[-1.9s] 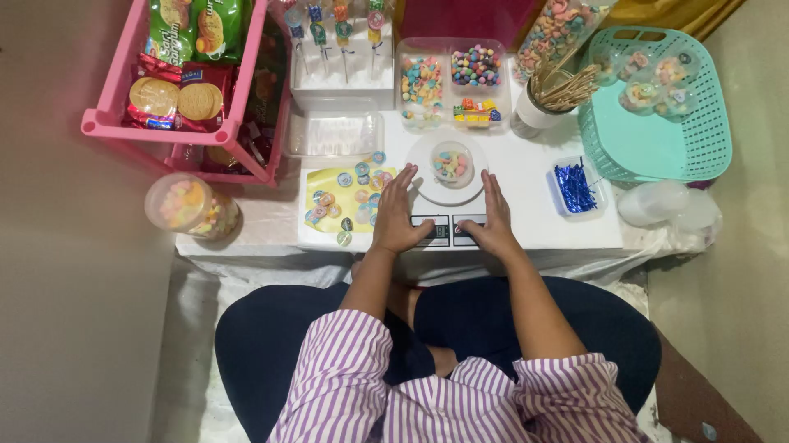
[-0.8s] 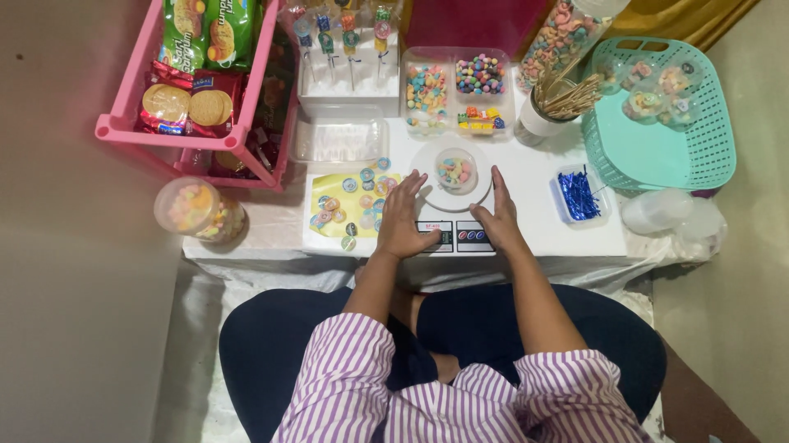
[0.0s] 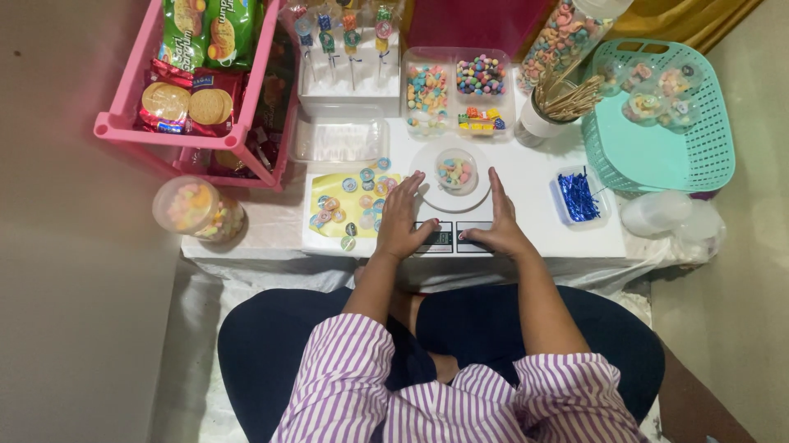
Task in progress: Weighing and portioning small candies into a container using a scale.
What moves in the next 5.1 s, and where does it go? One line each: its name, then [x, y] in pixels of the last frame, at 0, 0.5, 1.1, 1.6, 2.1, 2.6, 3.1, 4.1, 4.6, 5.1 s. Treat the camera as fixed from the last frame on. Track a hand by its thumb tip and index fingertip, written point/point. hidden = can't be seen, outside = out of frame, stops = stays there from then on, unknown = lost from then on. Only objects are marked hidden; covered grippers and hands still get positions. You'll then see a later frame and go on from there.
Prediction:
round black sticker: [350, 229] [350, 229] [350, 229] [350, 229] [350, 229] hidden hidden [383, 202] [358, 211] hidden
left hand: [434, 222]/[425, 175] [436, 213]/[424, 175] [436, 219]/[422, 180] [434, 221]/[423, 185] [445, 220]/[451, 205] [369, 175]/[367, 164] [346, 229]/[359, 220] [376, 210]/[378, 187] [358, 213]/[361, 211] [359, 217]/[340, 197]
right hand: [459, 235]/[490, 167] [458, 237]/[483, 170] [459, 233]/[486, 168] [458, 238]/[483, 171] [472, 224]/[490, 171] [473, 224]/[490, 173] [470, 226]/[486, 173] [470, 217]/[489, 172] [468, 222]/[484, 174] [466, 222]/[483, 175]

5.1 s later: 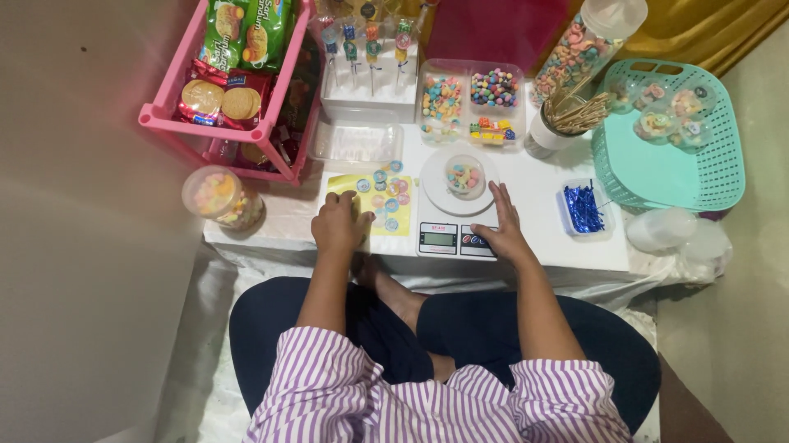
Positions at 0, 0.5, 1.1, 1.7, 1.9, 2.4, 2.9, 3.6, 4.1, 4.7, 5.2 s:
small clear lidded cup filled with candies: [465, 176] [465, 176] [465, 176] [465, 176] [465, 176] [465, 176] [465, 176] [463, 174] [463, 178] [469, 197] [472, 203]
round green sticker: hidden hidden hidden hidden [378, 221] [434, 199] [463, 197] [463, 172] [463, 175] [469, 192] [471, 199]
left hand: [369, 215]/[352, 196] [366, 214]/[366, 213] [350, 228]/[352, 228] [359, 229]/[357, 227] [378, 222]/[373, 221] [429, 204]/[430, 197] [449, 190]/[458, 186] [472, 195]/[462, 146] [472, 199]/[463, 152] [470, 200]/[461, 179] [462, 208]/[462, 179]
right hand: [469, 226]/[490, 182] [469, 228]/[489, 182] [468, 228]/[488, 182] [468, 228]/[488, 183] [470, 227]/[488, 183] [476, 206]/[475, 181] [469, 206]/[472, 202] [470, 178]/[475, 175] [467, 173]/[472, 165] [481, 192]/[488, 182] [472, 195]/[486, 188]

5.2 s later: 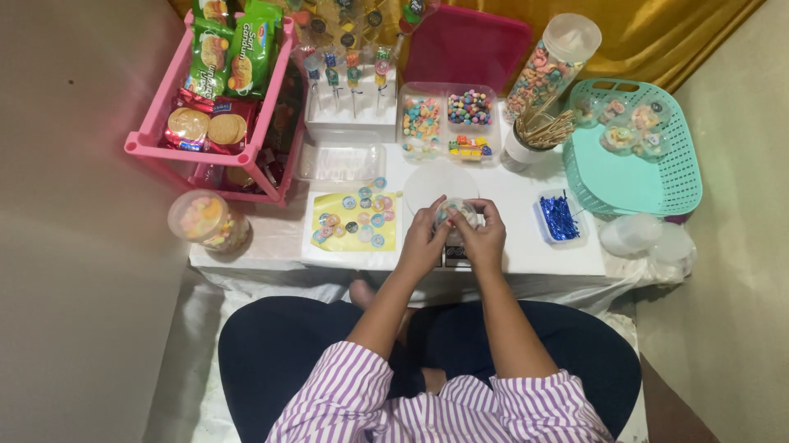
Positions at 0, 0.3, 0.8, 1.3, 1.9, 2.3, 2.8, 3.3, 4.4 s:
small clear lidded cup filled with candies: [455, 217] [450, 223] [446, 218] [442, 218] [457, 203] [454, 200] [455, 200] [610, 172] [589, 136]
left hand: [446, 222]/[444, 195] [441, 227]/[441, 205] [432, 224]/[432, 200] [437, 228]/[429, 199] [398, 211]/[391, 197] stops
right hand: [455, 209]/[467, 202] [456, 212]/[462, 211] [442, 222]/[456, 201] [449, 229]/[456, 200] [469, 210]/[474, 186] [456, 207]/[456, 198] [459, 202]/[468, 183] [619, 180]/[637, 164] [598, 151]/[617, 143]

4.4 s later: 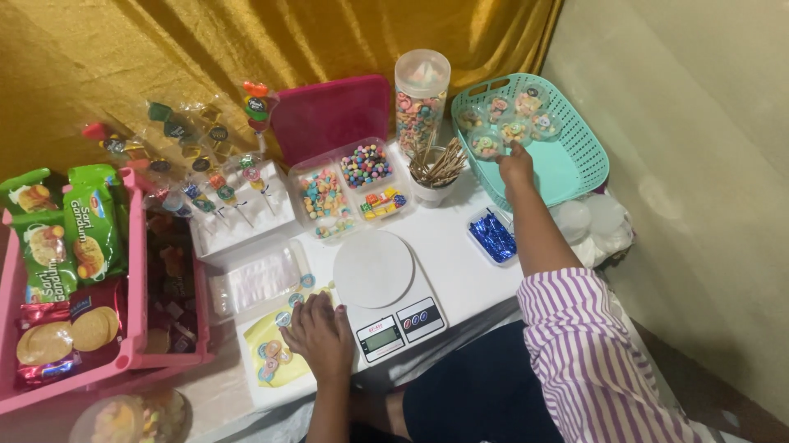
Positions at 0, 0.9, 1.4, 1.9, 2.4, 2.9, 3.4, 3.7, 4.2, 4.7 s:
small clear cup with hinged lid: hidden [564, 219] [571, 195] [397, 254] [380, 283] [378, 283] [376, 273] stops
clear plastic spoon: hidden hidden hidden hidden hidden hidden hidden [362, 218] [331, 199] [313, 210]
left hand: [339, 310]/[324, 296] [339, 310]/[324, 298] [338, 309]/[324, 297] [370, 319]/[315, 293] [340, 313]/[324, 291] [355, 321]/[319, 289] [349, 320]/[318, 290] [348, 319]/[315, 290] stops
right hand: [500, 158]/[513, 142] [561, 222]/[556, 199] [563, 196]/[560, 174] [419, 252]/[411, 220] [403, 261]/[390, 255] [390, 279]/[382, 262] [377, 224]/[371, 208] [377, 216]/[369, 204] [342, 184]/[336, 183] [330, 211]/[321, 208]

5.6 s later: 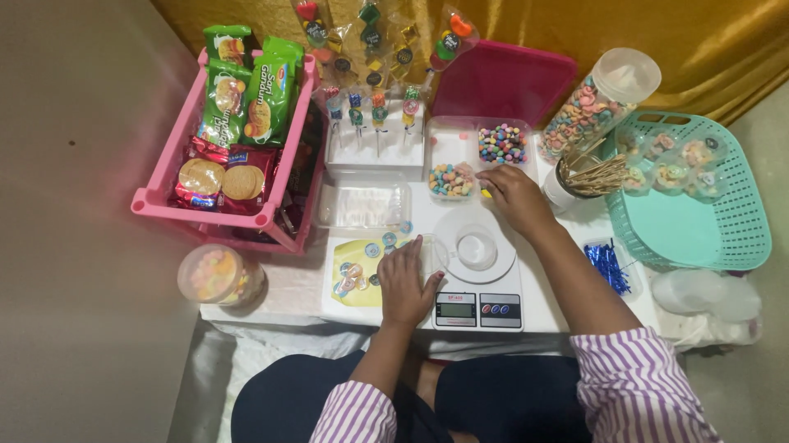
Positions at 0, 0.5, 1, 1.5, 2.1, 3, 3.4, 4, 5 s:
clear plastic spoon: [466, 177] [454, 185] [469, 187] [467, 185] [461, 143] [453, 154] [462, 178] [470, 170] [464, 178]
right hand: [484, 183]/[479, 177] [469, 188]/[463, 185] [490, 183]/[484, 180] [492, 182]/[486, 178] [474, 144]/[467, 137] [464, 161]/[458, 156] [483, 186]/[474, 180] [494, 174]/[484, 168] [493, 183]/[486, 177]

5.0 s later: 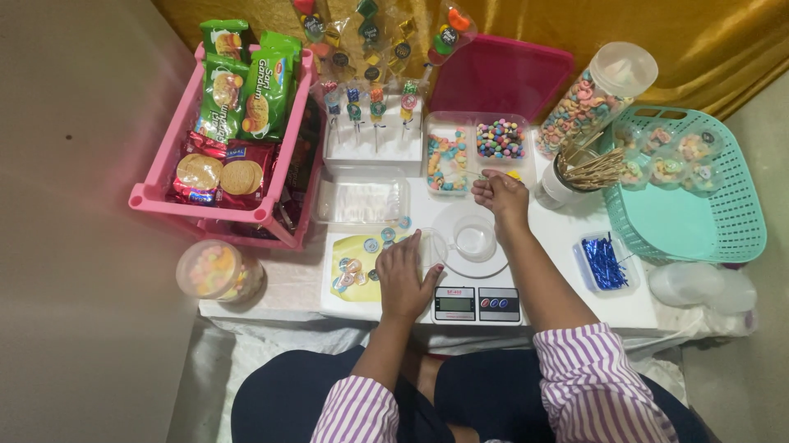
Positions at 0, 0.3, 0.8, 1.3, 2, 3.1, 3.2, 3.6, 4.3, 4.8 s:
clear plastic spoon: [462, 174] [466, 172] [469, 172] [481, 176] [501, 235] [492, 250] [491, 248] [485, 253] [486, 247] [484, 260]
right hand: [491, 179]/[484, 173] [501, 178]/[490, 175] [511, 184]/[501, 180] [521, 190]/[509, 187] [555, 231]/[541, 229] [522, 251]/[512, 249] [521, 250]/[513, 246] [506, 256]/[500, 251] [512, 248]/[506, 246] [506, 262]/[498, 262]

